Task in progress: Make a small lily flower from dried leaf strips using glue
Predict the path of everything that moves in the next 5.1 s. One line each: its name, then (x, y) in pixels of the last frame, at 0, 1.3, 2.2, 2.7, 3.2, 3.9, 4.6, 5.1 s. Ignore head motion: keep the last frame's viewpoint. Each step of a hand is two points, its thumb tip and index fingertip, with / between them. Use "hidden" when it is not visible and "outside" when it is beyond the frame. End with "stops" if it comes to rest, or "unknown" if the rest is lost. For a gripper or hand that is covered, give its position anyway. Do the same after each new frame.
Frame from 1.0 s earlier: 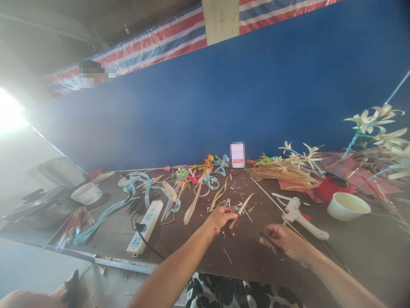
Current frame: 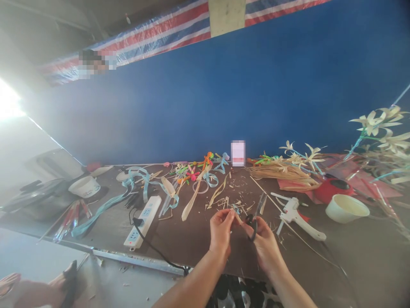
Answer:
black-handled scissors: (254, 220) (257, 247) (255, 244) (254, 243) (262, 222) (261, 217) (254, 238) (254, 241)
small dried leaf piece: (236, 216) (229, 210) (231, 211) (232, 210) (239, 216) (240, 220) (233, 211) (235, 211)
left hand: (234, 212)/(235, 213) (233, 211)/(232, 215) (235, 212)/(235, 216) (236, 212)/(237, 216) (244, 220)/(243, 223) (244, 225)/(246, 223) (237, 213)/(238, 216) (239, 214)/(239, 217)
right hand: (245, 225)/(248, 220) (250, 249)/(255, 247) (249, 254)/(263, 256) (249, 249)/(261, 253) (257, 228)/(257, 228) (248, 228)/(255, 224) (251, 242)/(253, 243) (250, 246)/(254, 249)

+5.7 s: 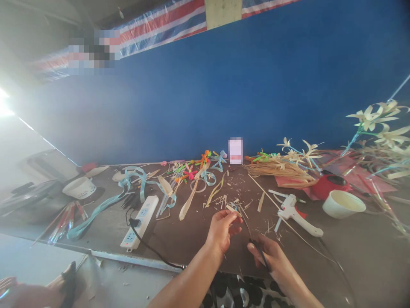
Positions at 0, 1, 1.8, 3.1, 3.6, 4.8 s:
black-handled scissors: (252, 240) (264, 246) (266, 249) (263, 254) (261, 252) (255, 214)
small dried leaf piece: (233, 210) (229, 208) (231, 209) (236, 216) (239, 221) (243, 224)
left hand: (237, 213)/(237, 216) (232, 210)/(234, 214) (234, 213)/(236, 217) (242, 224)/(239, 227) (246, 231)/(243, 233) (244, 233)/(244, 231)
right hand: (248, 246)/(255, 251) (272, 252)/(265, 250) (276, 259)/(269, 260) (270, 263)/(268, 273) (266, 257)/(267, 269) (245, 217)/(251, 215)

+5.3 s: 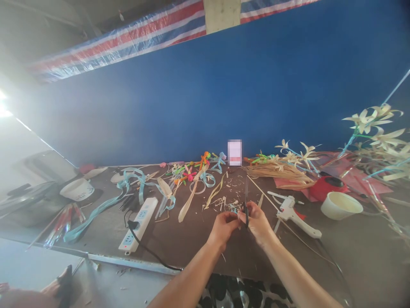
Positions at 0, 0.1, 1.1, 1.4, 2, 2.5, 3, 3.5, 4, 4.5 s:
black-handled scissors: (246, 209) (246, 208) (249, 234) (249, 232) (251, 233) (251, 233) (252, 233) (253, 236) (253, 236) (262, 216)
small dried leaf piece: (238, 216) (237, 214) (231, 209) (231, 209) (231, 208) (232, 209) (235, 213) (236, 216) (239, 219) (245, 224)
left hand: (242, 220)/(241, 220) (242, 219)/(240, 219) (230, 211)/(230, 210) (231, 212)/(230, 210) (231, 211)/(230, 210) (232, 211)/(231, 211) (234, 213)/(233, 213) (235, 214)/(235, 216) (237, 216)/(237, 218) (243, 227)/(244, 228)
right hand: (238, 212)/(244, 210) (238, 211)/(244, 209) (246, 241)/(253, 241) (247, 240)/(254, 241) (250, 242)/(259, 244) (249, 241)/(259, 243) (252, 240)/(261, 242) (252, 242)/(263, 244) (252, 243)/(263, 247) (253, 224)/(256, 221)

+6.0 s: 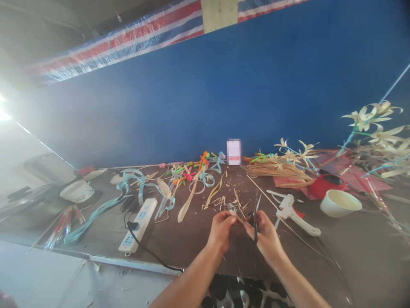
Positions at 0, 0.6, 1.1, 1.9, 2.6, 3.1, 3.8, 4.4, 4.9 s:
black-handled scissors: (254, 216) (250, 232) (251, 232) (249, 232) (247, 234) (247, 211) (247, 190) (238, 183) (229, 180)
small dried leaf piece: (238, 217) (229, 212) (229, 212) (226, 212) (227, 213) (229, 217) (225, 204) (224, 196) (224, 195)
left hand: (238, 218)/(237, 220) (232, 213)/(231, 215) (232, 215)/(231, 216) (231, 215)/(230, 217) (231, 218)/(230, 218) (229, 218)/(229, 220) (227, 207)/(227, 207) (227, 199)/(225, 197) (227, 197)/(227, 196)
right hand: (244, 223)/(251, 220) (249, 246)/(257, 243) (249, 245)/(259, 245) (250, 245)/(262, 246) (248, 246)/(258, 247) unknown

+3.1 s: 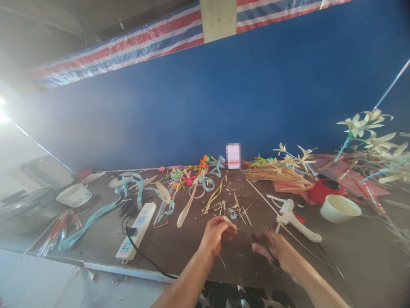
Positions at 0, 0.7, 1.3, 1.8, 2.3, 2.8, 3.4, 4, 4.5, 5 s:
black-handled scissors: (251, 221) (251, 200) (245, 194) stops
small dried leaf piece: (229, 222) (226, 209) (225, 201) (225, 199) (221, 199) (227, 200) (238, 199) (229, 197) (235, 202) (236, 206)
thin wooden stick: (261, 195) (261, 195) (261, 195) (261, 195) (261, 195) (261, 195) (261, 195) (246, 179) (225, 196) (227, 201)
left hand: (230, 223)/(230, 226) (227, 212)/(227, 212) (227, 204)/(226, 201) (228, 202)/(227, 201) (223, 200)/(223, 202) (235, 202)/(235, 200) (237, 202)/(237, 205) (229, 202)/(228, 203) (233, 205)/(232, 209) (234, 210)/(235, 213)

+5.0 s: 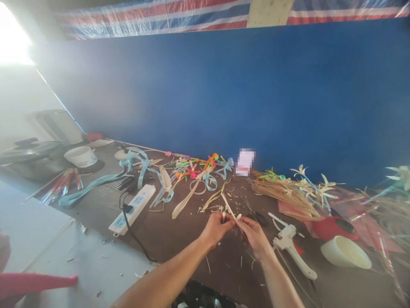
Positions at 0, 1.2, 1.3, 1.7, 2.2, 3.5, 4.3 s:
small dried leaf piece: (238, 217) (241, 222) (241, 224) (242, 228) (231, 232) (238, 223) (228, 220)
thin wooden stick: (231, 211) (261, 210) (267, 208) (269, 212) (266, 221) (290, 197) (257, 197)
left hand: (236, 221)/(235, 224) (237, 227)/(233, 231) (238, 227)/(233, 232) (238, 230)/(235, 235) (240, 242)/(238, 246) (233, 228)/(232, 231) (240, 234)/(242, 231)
right hand: (237, 220)/(238, 228) (244, 227)/(240, 236) (243, 228)/(240, 236) (240, 230)/(240, 246) (242, 235)/(250, 267) (244, 216)/(245, 222) (231, 222)/(229, 221)

